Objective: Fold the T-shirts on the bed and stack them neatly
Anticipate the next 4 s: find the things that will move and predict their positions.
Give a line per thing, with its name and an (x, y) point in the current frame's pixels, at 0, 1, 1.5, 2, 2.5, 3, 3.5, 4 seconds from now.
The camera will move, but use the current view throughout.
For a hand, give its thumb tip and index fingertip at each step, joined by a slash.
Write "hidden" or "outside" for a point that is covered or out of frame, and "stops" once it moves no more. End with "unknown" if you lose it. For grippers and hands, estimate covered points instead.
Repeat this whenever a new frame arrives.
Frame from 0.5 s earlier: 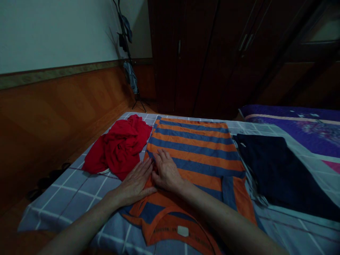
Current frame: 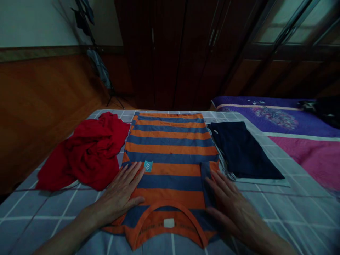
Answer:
orange and blue striped T-shirt: (170, 161) (170, 162) (169, 161) (170, 168) (173, 178) (172, 156) (171, 153) (171, 152)
left hand: (142, 199)/(145, 170) (109, 228)/(133, 214) (111, 215)/(129, 211) unknown
right hand: (209, 205)/(206, 178) (232, 233)/(206, 215) (226, 220)/(206, 207) unknown

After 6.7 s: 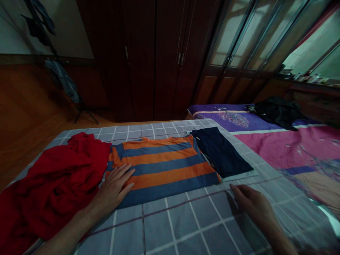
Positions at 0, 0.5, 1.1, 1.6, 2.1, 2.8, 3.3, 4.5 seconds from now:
orange and blue striped T-shirt: (159, 166) (156, 170) (154, 171) (151, 170) (119, 175) (120, 173) (131, 172) (132, 169)
left hand: (132, 185)/(135, 172) (132, 184)/(135, 171) (131, 184)/(135, 171) (131, 184)/(135, 171) (101, 155)/(111, 157) (113, 167)/(111, 154) (115, 167)/(112, 151) (118, 174)/(118, 156)
right hand: (231, 186)/(230, 192) (216, 177)/(219, 180) (214, 181)/(215, 180) (204, 167)/(206, 166) (136, 158)/(135, 159) (130, 167)/(132, 163) (154, 144)/(157, 142) (167, 190)/(159, 191)

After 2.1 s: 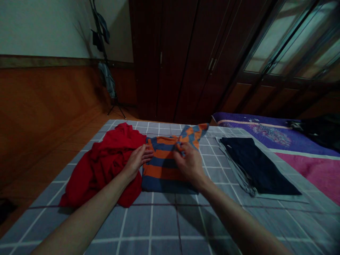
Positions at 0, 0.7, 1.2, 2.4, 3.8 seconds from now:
orange and blue striped T-shirt: (171, 161) (162, 162) (168, 163) (175, 160) (184, 165)
left hand: (146, 143)/(150, 147) (153, 156)/(148, 144) (154, 156)/(149, 142) (157, 163)/(155, 148) (190, 153)/(190, 143)
right hand: (177, 152)/(175, 152) (168, 159)/(169, 156) (186, 144)/(188, 142) (201, 188)/(192, 187) (205, 196)/(202, 196)

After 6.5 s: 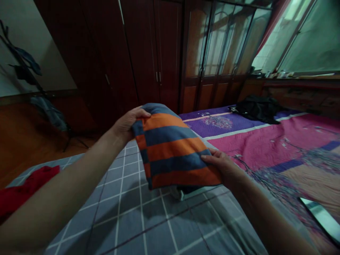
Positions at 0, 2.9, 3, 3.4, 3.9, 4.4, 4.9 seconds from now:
orange and blue striped T-shirt: (173, 147) (191, 149) stops
red T-shirt with cartoon eyes: (32, 183) outside outside hidden outside outside hidden
left hand: (152, 119)/(154, 114) outside outside outside outside outside outside

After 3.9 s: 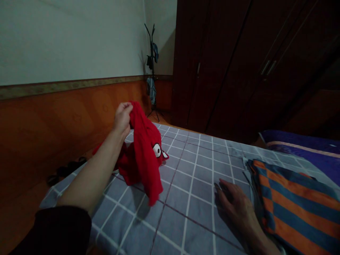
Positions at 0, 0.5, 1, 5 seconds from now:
red T-shirt with cartoon eyes: (144, 150) (142, 160) (138, 160) (189, 191)
left hand: (134, 106)/(131, 106) (140, 183)/(142, 175) (128, 161)/(122, 146) (124, 193)/(134, 196)
right hand: (219, 191)/(219, 182) (218, 191)/(216, 182) (216, 192)/(215, 182) outside

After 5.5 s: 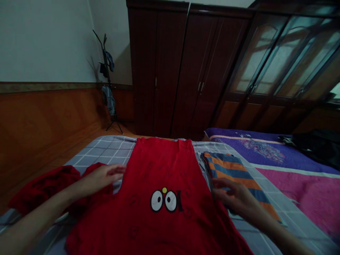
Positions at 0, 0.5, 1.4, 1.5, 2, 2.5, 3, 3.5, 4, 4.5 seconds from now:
red T-shirt with cartoon eyes: (164, 195) (165, 178) (163, 198) (163, 198) (163, 198) (164, 197) (164, 190) (162, 191) (162, 193) (162, 197)
left hand: (121, 179)/(126, 173) (155, 144)/(154, 145) (128, 172)/(132, 168) (119, 189)/(122, 184) (109, 174)/(105, 179) (144, 143)/(139, 145) (145, 141)/(142, 142) (137, 141)/(136, 142) (154, 151)/(155, 145) (149, 145)/(145, 140)

